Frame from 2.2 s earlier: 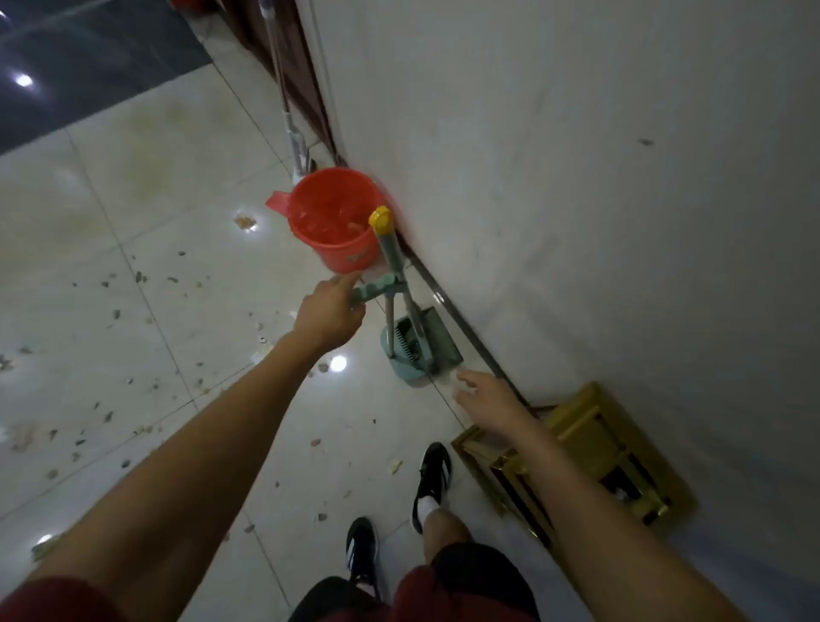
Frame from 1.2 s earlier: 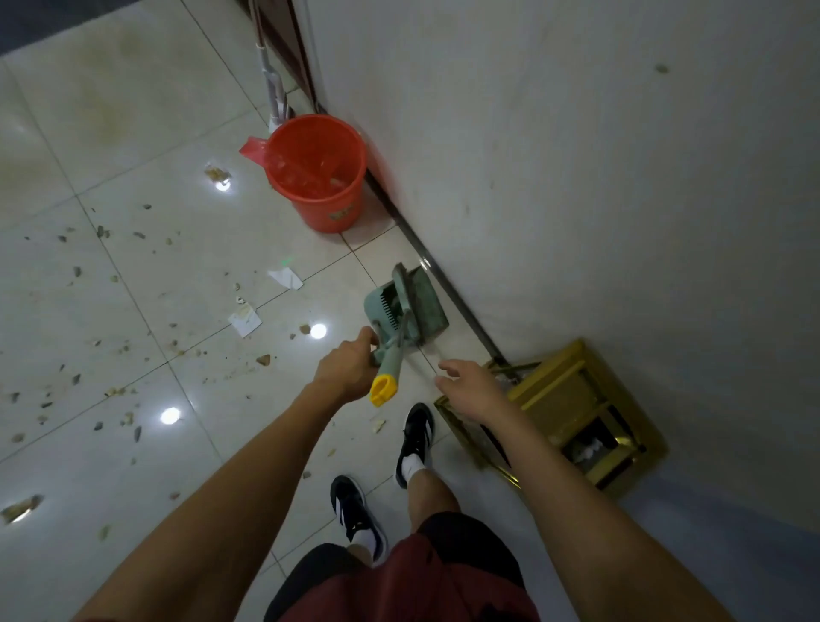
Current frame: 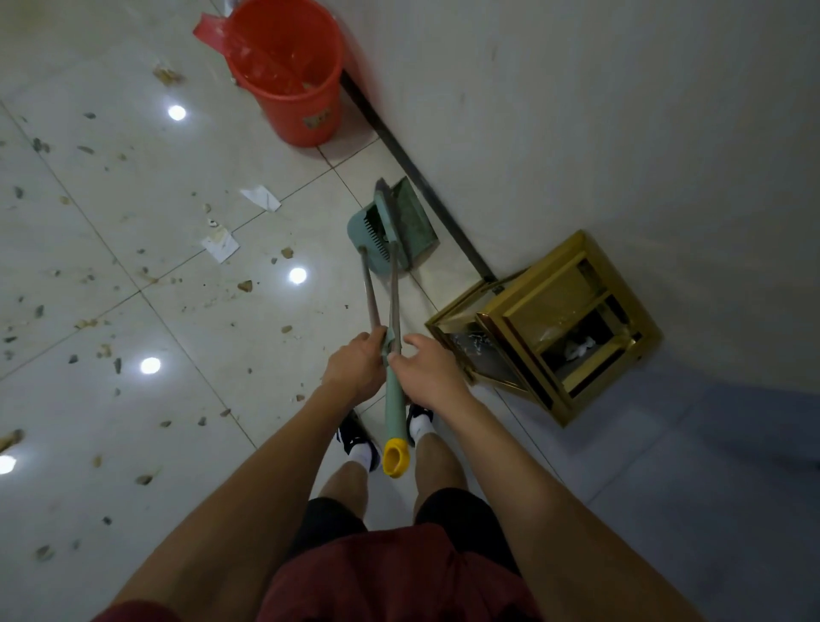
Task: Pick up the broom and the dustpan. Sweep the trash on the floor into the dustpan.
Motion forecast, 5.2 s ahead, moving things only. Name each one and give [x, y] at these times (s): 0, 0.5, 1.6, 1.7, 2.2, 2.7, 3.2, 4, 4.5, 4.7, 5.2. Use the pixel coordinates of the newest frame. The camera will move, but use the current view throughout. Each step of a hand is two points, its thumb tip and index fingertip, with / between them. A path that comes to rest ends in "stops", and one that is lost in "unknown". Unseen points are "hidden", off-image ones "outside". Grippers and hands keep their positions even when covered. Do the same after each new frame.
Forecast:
green long-handled dustpan: [384, 233] [386, 240] [310, 283] [292, 296] [260, 340] [200, 400] [43, 494] [119, 549] [69, 586] outside outside
green broom with yellow tip: [395, 301] [398, 309] [393, 301] [395, 306] [396, 323] [340, 387] [192, 470] [328, 492] [257, 540] [167, 552] outside
left hand: [387, 359]/[383, 328] [390, 373]/[390, 338] [295, 351]/[299, 348] [273, 365]/[278, 364] [238, 410]/[243, 403] [168, 466]/[176, 447] [10, 560]/[29, 535] [85, 604]/[97, 585] outside outside outside
right hand: [396, 351]/[402, 339] [394, 387]/[383, 375] [417, 376]/[421, 354] [418, 373]/[418, 359] [420, 367]/[419, 367] [361, 445]/[373, 432] [229, 524]/[242, 510] [353, 548]/[358, 526] [270, 586]/[274, 572] [189, 599]/[198, 581] [44, 571]/[34, 575]

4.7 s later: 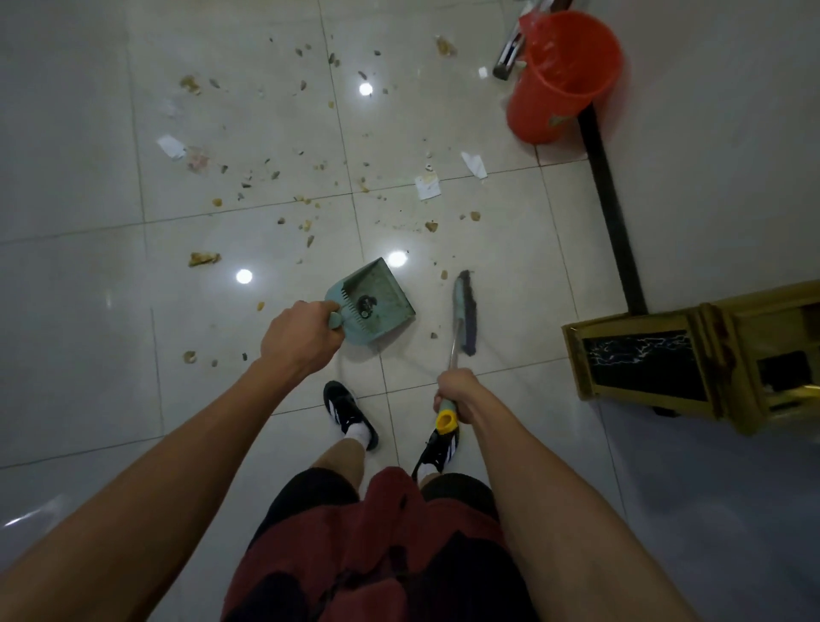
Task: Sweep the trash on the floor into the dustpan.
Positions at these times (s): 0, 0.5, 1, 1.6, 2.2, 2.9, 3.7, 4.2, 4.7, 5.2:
green long-handled dustpan: [370, 304] [257, 268] [296, 289] [322, 322] [208, 261] [170, 311] [32, 572] [15, 593] [53, 524] [168, 411]
green broom with yellow tip: [457, 346] [351, 281] [409, 314] [426, 381] [306, 272] [271, 263] [94, 461] [77, 475] [115, 411] [225, 303]
left hand: [337, 321]/[337, 323] [225, 295]/[231, 289] [258, 310]/[263, 302] [282, 334]/[285, 330] [170, 276]/[172, 285] [137, 366]/[145, 358] outside/[47, 620] outside [56, 575]/[65, 562] [170, 465]/[177, 457]
right hand: [445, 393]/[440, 390] [356, 320]/[348, 319] [413, 368]/[404, 368] [416, 431]/[410, 428] [311, 312]/[304, 310] [320, 295]/[316, 291] [155, 450]/[146, 449] [132, 461]/[141, 456] [173, 386]/[177, 382] [282, 283]/[281, 281]

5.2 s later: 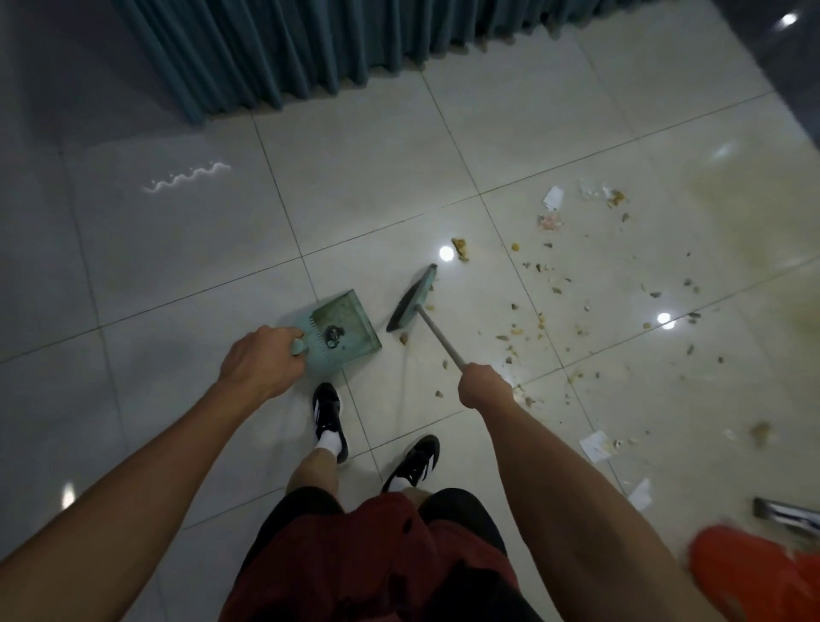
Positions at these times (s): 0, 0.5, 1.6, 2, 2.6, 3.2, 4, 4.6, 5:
green long-handled dustpan: [337, 333] [357, 417] [367, 459] [439, 441] [471, 485] [409, 591] [598, 496] [501, 406] [422, 331]
green broom with yellow tip: [438, 333] [461, 387] [432, 409] [516, 401] [562, 435] [492, 501] [662, 454] [568, 371] [498, 305]
left hand: [292, 354]/[299, 352] [313, 430]/[313, 433] [330, 500]/[336, 497] [404, 453]/[411, 454] [431, 497]/[436, 493] [375, 613]/[377, 613] [557, 506]/[558, 515] [452, 412]/[454, 416] [383, 336]/[383, 343]
right hand: [471, 385]/[471, 378] [492, 439]/[490, 428] [490, 448]/[479, 437] [586, 450]/[568, 434] [624, 495]/[613, 482] [568, 548]/[557, 532] [729, 525]/[713, 510] [627, 437]/[617, 428] [547, 358]/[542, 354]

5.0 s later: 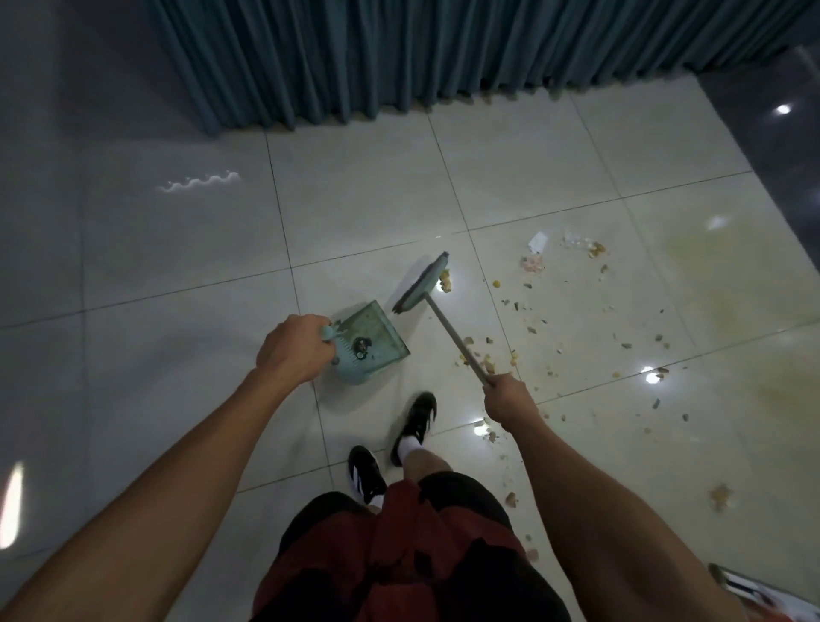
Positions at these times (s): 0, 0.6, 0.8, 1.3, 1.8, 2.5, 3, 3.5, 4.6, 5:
green long-handled dustpan: [365, 344] [389, 241] [395, 239] [398, 278] [476, 338] [494, 296] [443, 173] [499, 120] [521, 134] [503, 155]
green broom with yellow tip: [450, 331] [446, 262] [448, 267] [468, 329] [534, 405] [547, 342] [508, 230] [544, 173] [547, 203] [537, 240]
yellow-brown peel scrap: [445, 280] [445, 280] [445, 280] [478, 289] [542, 380] [562, 353] hidden hidden hidden hidden
white paper scrap: [538, 242] [538, 242] [538, 242] [538, 242] [538, 242] [538, 242] [538, 242] [538, 242] [573, 182] [568, 216]
pink crumpled wrapper: [532, 264] [532, 264] [532, 264] [532, 264] [532, 264] [532, 264] [532, 264] [532, 264] [527, 290] [533, 312]
left hand: [328, 344]/[326, 350] [351, 236]/[352, 239] [357, 232]/[359, 235] [368, 264]/[366, 264] [449, 309]/[447, 313] [460, 263]/[459, 269] [414, 153]/[411, 155] [475, 108]/[475, 103] [505, 115]/[503, 115] [492, 135]/[490, 135]
right hand: [488, 386]/[486, 383] [473, 301]/[473, 305] [477, 311]/[478, 310] [487, 390]/[485, 387] [544, 476]/[540, 470] [549, 413]/[549, 409] [521, 281]/[523, 285] [549, 219]/[546, 225] [541, 239]/[539, 246] [527, 282]/[525, 287]

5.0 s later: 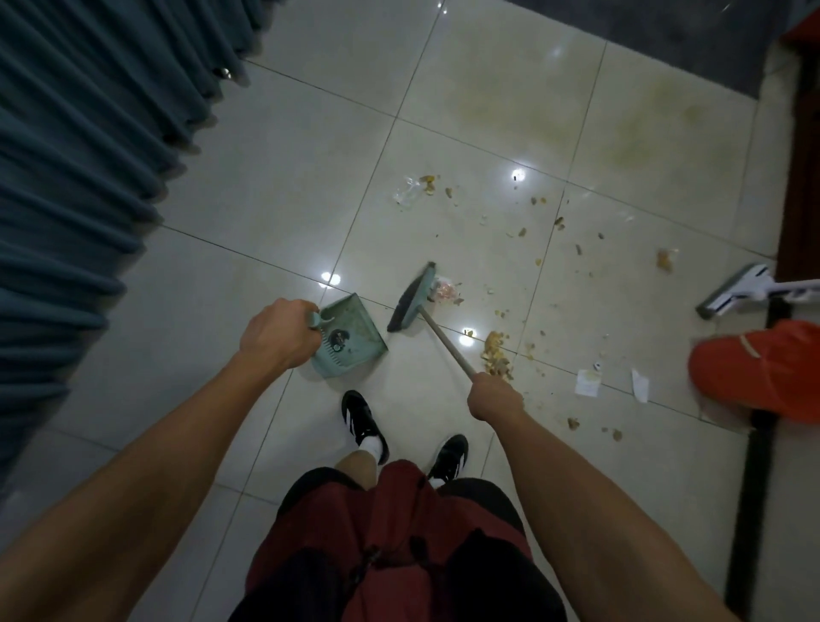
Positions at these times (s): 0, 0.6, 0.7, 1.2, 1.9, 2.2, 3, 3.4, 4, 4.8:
green long-handled dustpan: [345, 336] [485, 395] [506, 405] [513, 400] [353, 264] [357, 187] [398, 108] [414, 132] [488, 227] [536, 262]
green broom with yellow tip: [441, 335] [559, 410] [573, 420] [576, 381] [431, 249] [419, 177] [460, 135] [475, 180] [546, 298] [579, 301]
pink crumpled wrapper: [447, 292] [513, 335] [520, 342] [531, 346] stops
clear plastic wrapper: [407, 192] [407, 192] [407, 192] [407, 192] [407, 192] [407, 192] [426, 183] [462, 216] [515, 311] [526, 331]
left hand: [313, 332]/[311, 335] [453, 387]/[453, 389] [471, 394]/[470, 393] [479, 375]/[473, 383] [318, 250]/[314, 256] [316, 182]/[313, 186] [369, 94]/[365, 92] [384, 116]/[382, 119] [467, 204]/[462, 206] [522, 227]/[514, 228]
right hand: [482, 393]/[479, 386] [596, 478]/[587, 467] [608, 489]/[599, 479] [602, 454]/[596, 447] [474, 305]/[472, 300] [456, 226]/[456, 227] [496, 179]/[492, 181] [497, 231]/[497, 232] [555, 359]/[551, 358] [573, 375]/[574, 368]

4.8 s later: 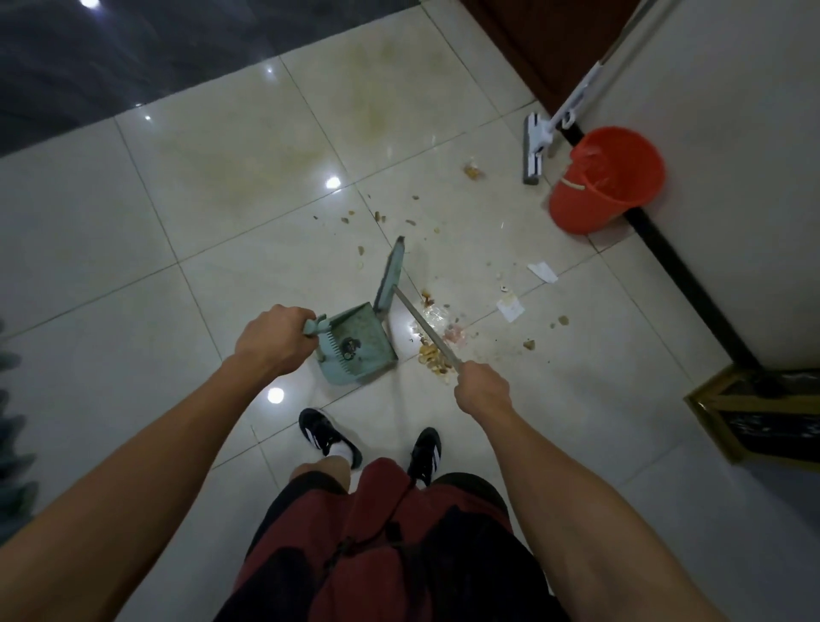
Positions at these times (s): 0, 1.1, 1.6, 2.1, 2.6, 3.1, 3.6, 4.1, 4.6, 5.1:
green long-handled dustpan: [352, 345] [186, 192] [208, 160] [230, 188] [297, 264] [334, 289] [292, 178] [263, 96] [292, 101] [341, 159]
green broom with yellow tip: [420, 321] [270, 183] [295, 179] [329, 229] [384, 316] [410, 321] [375, 211] [337, 123] [364, 139] [410, 223]
left hand: [314, 334]/[310, 340] [143, 193]/[136, 202] [169, 149]/[163, 154] [201, 175]/[201, 177] [272, 240]/[271, 240] [313, 253]/[311, 253] [258, 156]/[258, 159] [234, 84]/[230, 87] [258, 83]/[252, 88] [314, 135]/[310, 136]
right hand: [467, 382]/[465, 371] [311, 217]/[319, 217] [327, 216]/[331, 217] [347, 278]/[354, 279] [393, 380]/[397, 377] [412, 392]/[417, 389] [378, 270]/[383, 275] [346, 163]/[348, 173] [370, 183]/[373, 191] [412, 274]/[413, 279]

